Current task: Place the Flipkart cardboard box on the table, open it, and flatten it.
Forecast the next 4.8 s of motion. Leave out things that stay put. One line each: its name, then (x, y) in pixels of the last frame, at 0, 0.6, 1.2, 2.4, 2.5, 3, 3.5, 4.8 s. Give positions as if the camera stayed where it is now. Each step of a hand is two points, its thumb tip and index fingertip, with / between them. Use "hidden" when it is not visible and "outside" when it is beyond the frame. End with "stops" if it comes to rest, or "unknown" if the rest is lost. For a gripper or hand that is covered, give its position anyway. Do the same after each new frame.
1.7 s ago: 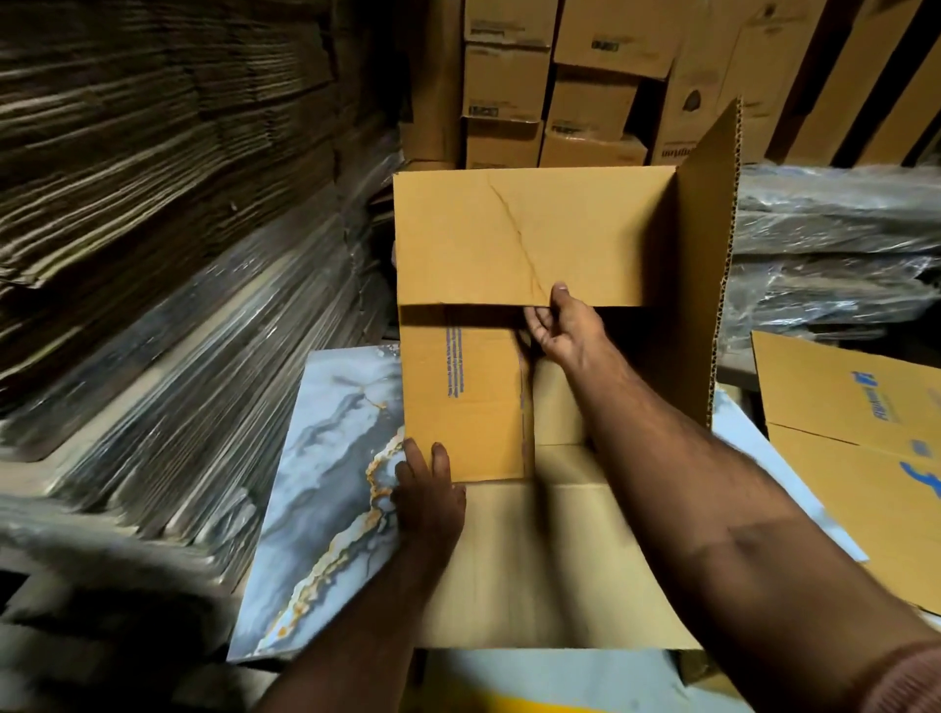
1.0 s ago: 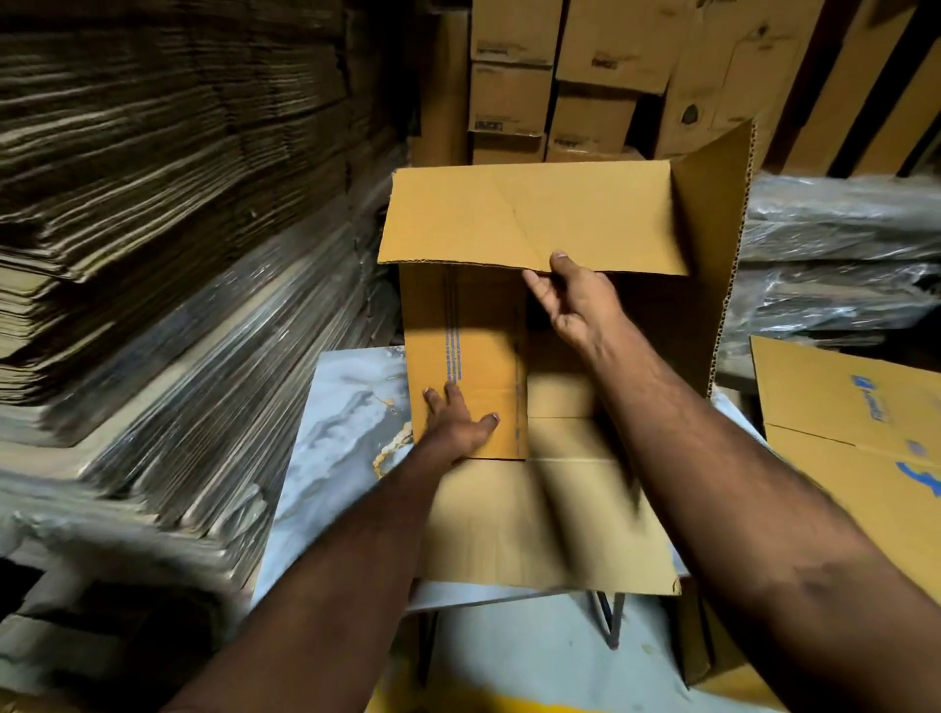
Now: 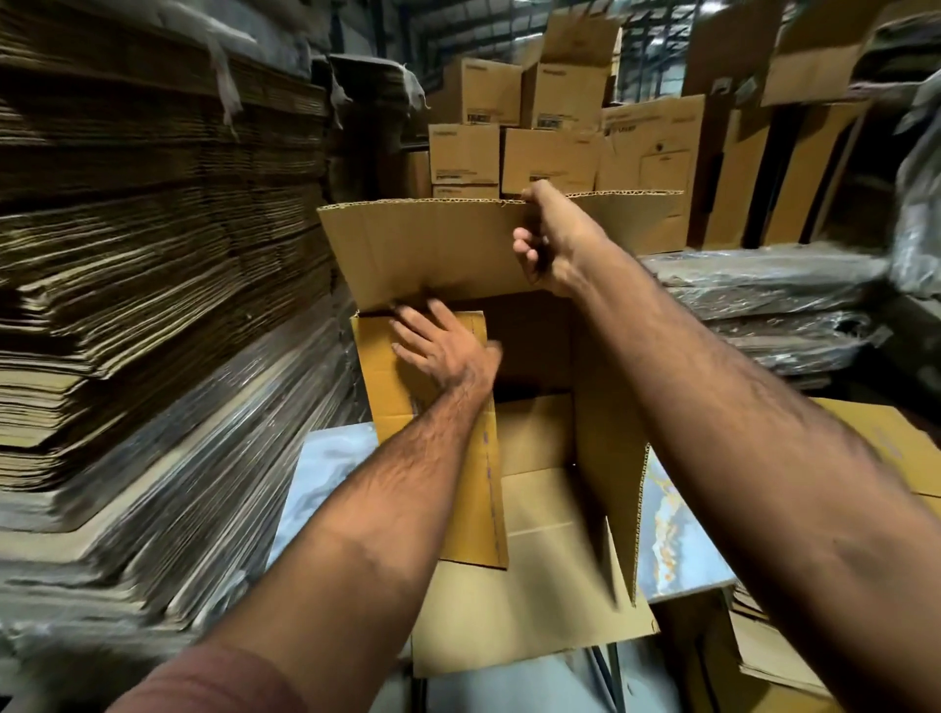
Flipkart cardboard box: (500, 412) (476, 395) (463, 406) (455, 396) (451, 392) (473, 382) (468, 392) (458, 380)
left hand: (497, 348)/(432, 308) (320, 301)/(321, 308) (266, 341)/(300, 342) (294, 280)/(283, 258) (368, 302)/(347, 255) (376, 295)/(377, 278) (354, 278)/(372, 270) (332, 263)/(353, 255)
right hand: (522, 197)/(517, 216) (471, 213)/(501, 202) (447, 300)/(438, 254) (400, 297)/(380, 274) (398, 299)/(383, 272) (438, 372)/(436, 325) (411, 366)/(430, 352) (427, 426)/(434, 398)

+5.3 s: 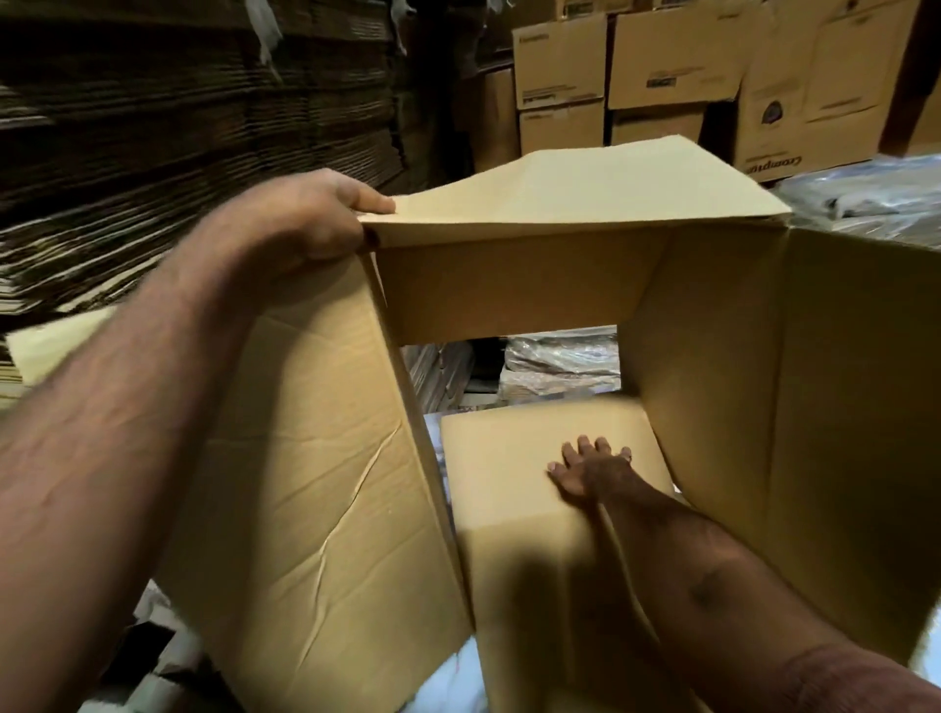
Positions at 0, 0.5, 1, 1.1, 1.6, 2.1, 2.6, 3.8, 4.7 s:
Flipkart cardboard box: (566, 419) (566, 384) (582, 395) (586, 402) (572, 381) (606, 324) (598, 351) (570, 388) (590, 442)
left hand: (369, 237)/(394, 198) (390, 276)/(420, 259) (445, 300)/(444, 255) (445, 303)/(444, 250) (446, 316)/(445, 327) (430, 352)/(428, 355) (418, 344)/(416, 347) (474, 389)/(475, 371) (550, 472)/(557, 460)

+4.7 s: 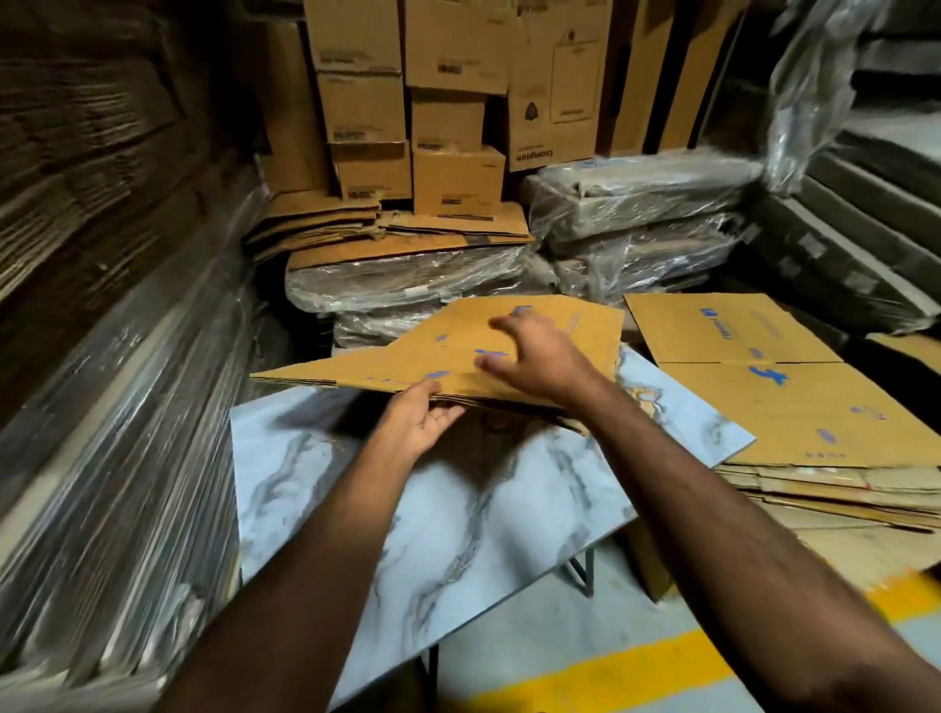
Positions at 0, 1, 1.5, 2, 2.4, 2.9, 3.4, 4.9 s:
Flipkart cardboard box: (478, 353) (543, 363) (702, 344) (827, 290) (857, 277) (867, 332) (874, 330) (927, 349)
left hand: (444, 390)/(448, 379) (479, 411)/(488, 409) (581, 398)/(566, 387) (713, 321)/(710, 311) (744, 324)/(742, 319) (781, 382)/(782, 378) (791, 379)/(787, 382) (725, 391)/(722, 381)
right hand: (476, 363)/(494, 329) (634, 384)/(620, 391) (748, 383)/(736, 373) (881, 321)/(873, 314) (921, 316)/(924, 312) (854, 390)/(854, 393) (870, 383)/(867, 384) (756, 357)/(714, 376)

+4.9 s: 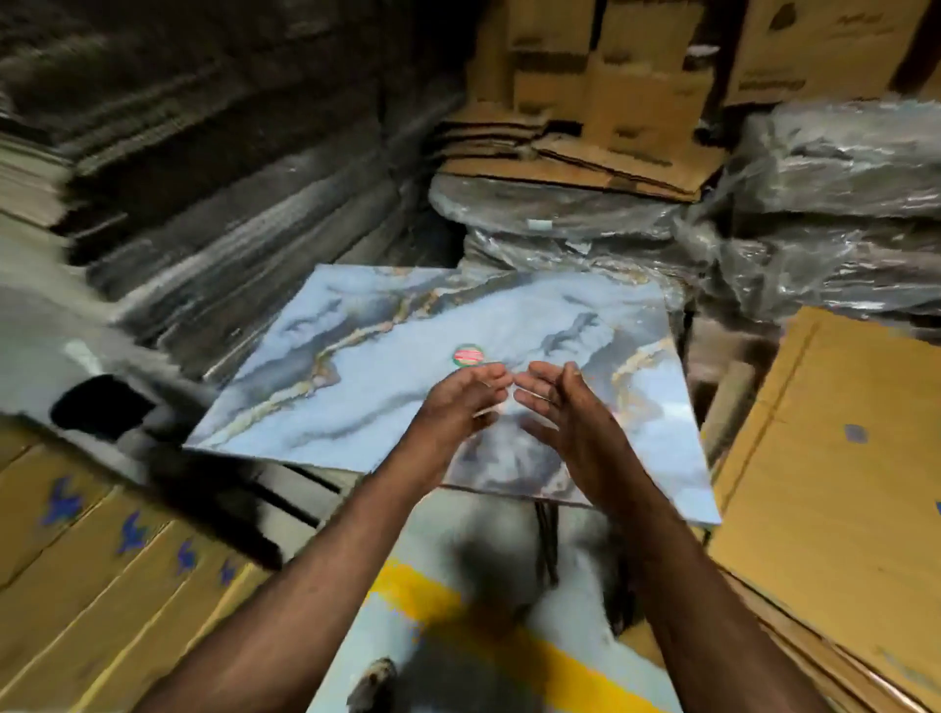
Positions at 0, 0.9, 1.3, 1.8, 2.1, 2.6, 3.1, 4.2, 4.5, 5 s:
Flipkart cardboard box marked R13: hidden outside outside outside outside outside outside (250, 235) (308, 267) (372, 275)
left hand: (502, 383)/(511, 374) outside outside outside outside outside outside (243, 259)/(241, 253) (289, 284)/(291, 299) (330, 333)/(333, 336)
right hand: (564, 366)/(525, 369) outside outside outside outside outside outside (413, 256)/(464, 263) (441, 289)/(504, 304) (461, 367)/(507, 345)

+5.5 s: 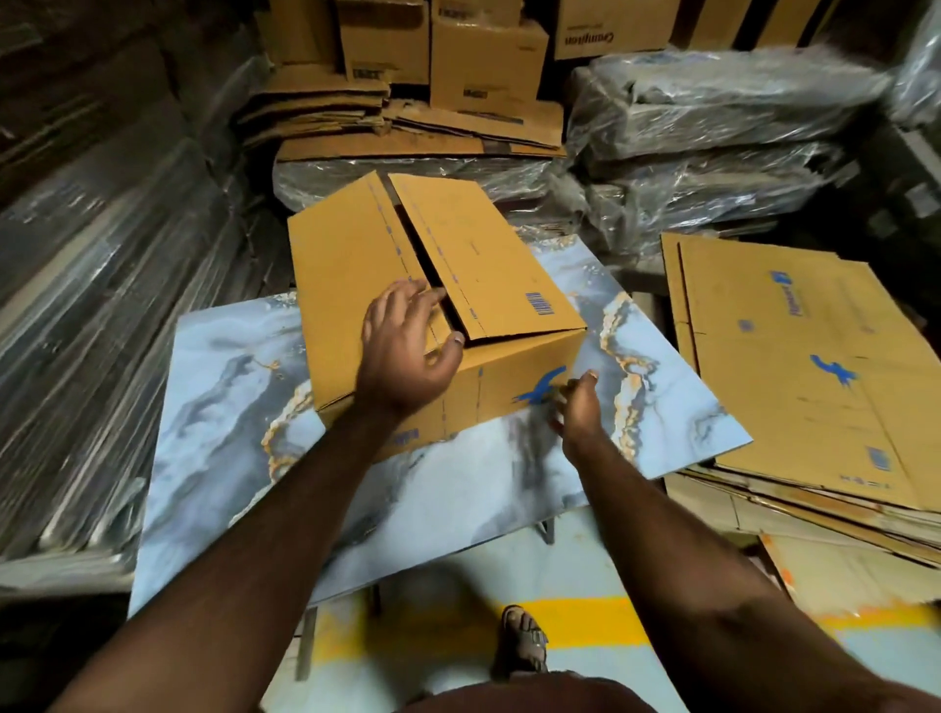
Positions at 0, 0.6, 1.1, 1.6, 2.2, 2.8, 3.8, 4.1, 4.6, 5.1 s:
Flipkart cardboard box marked R13: (429, 309) (441, 307) (417, 307) (385, 261) (361, 267) (421, 311) (421, 315) (424, 313) (438, 304) (422, 302)
left hand: (452, 333)/(439, 294) (490, 397)/(485, 327) (444, 372)/(431, 303) (333, 259)/(298, 253) (290, 309)/(327, 313) (381, 424)/(428, 433) (416, 305)/(386, 307) (447, 303)/(386, 287) (410, 283)/(373, 282) (380, 256)/(355, 275)
right hand: (589, 366)/(555, 377) (586, 381)/(557, 391) (579, 348)/(535, 364) (503, 148)/(450, 157) (351, 240)/(357, 170) (427, 358)/(420, 345) (467, 260)/(452, 264) (432, 230)/(420, 226) (433, 272)/(428, 279) (367, 309)/(372, 290)

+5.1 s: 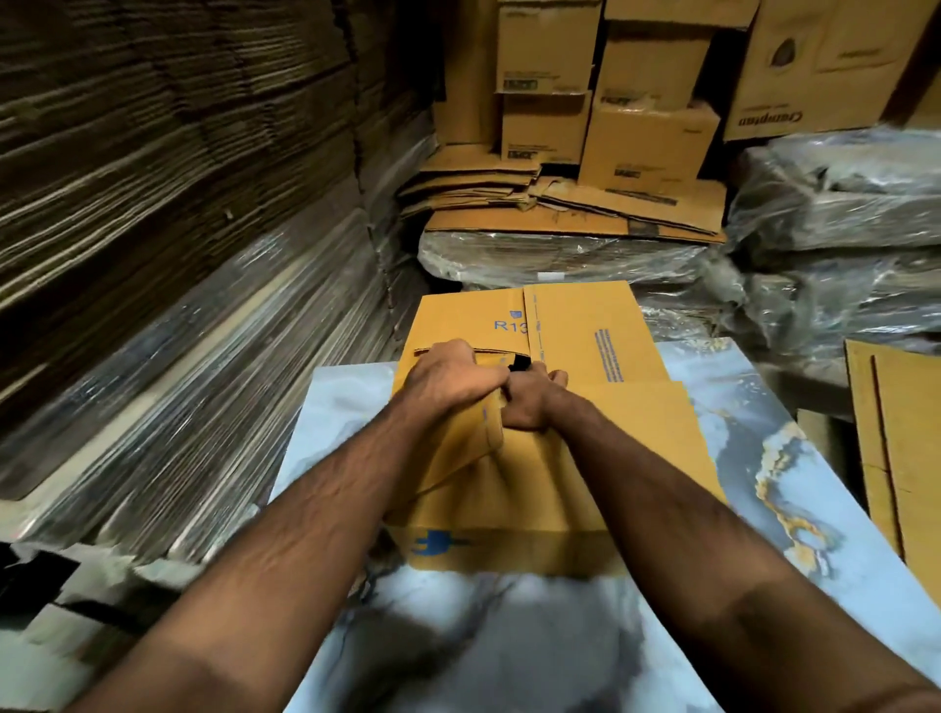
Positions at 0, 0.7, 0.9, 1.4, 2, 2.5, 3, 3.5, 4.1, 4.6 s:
Flipkart cardboard box marked R13: (541, 419) (543, 437) (526, 439) (511, 441) (551, 482) (544, 438) (529, 427) (563, 395) (584, 398) (581, 392)
left hand: (505, 369)/(475, 383) (477, 345)/(454, 354) (487, 353)/(460, 357) (449, 399)/(443, 395) (489, 510)/(461, 448) (512, 473)/(479, 433) (492, 423)/(473, 383) (568, 385)/(537, 345) (563, 415)/(527, 377) (506, 371)/(476, 357)
right hand: (481, 414)/(489, 390) (486, 435)/(503, 401) (485, 484)/(510, 465) (495, 548)/(505, 533) (495, 677)/(518, 572) (438, 360)/(464, 339) (487, 319)/(508, 325) (609, 317)/(622, 281) (642, 335)/(650, 294) (555, 362)/(548, 337)

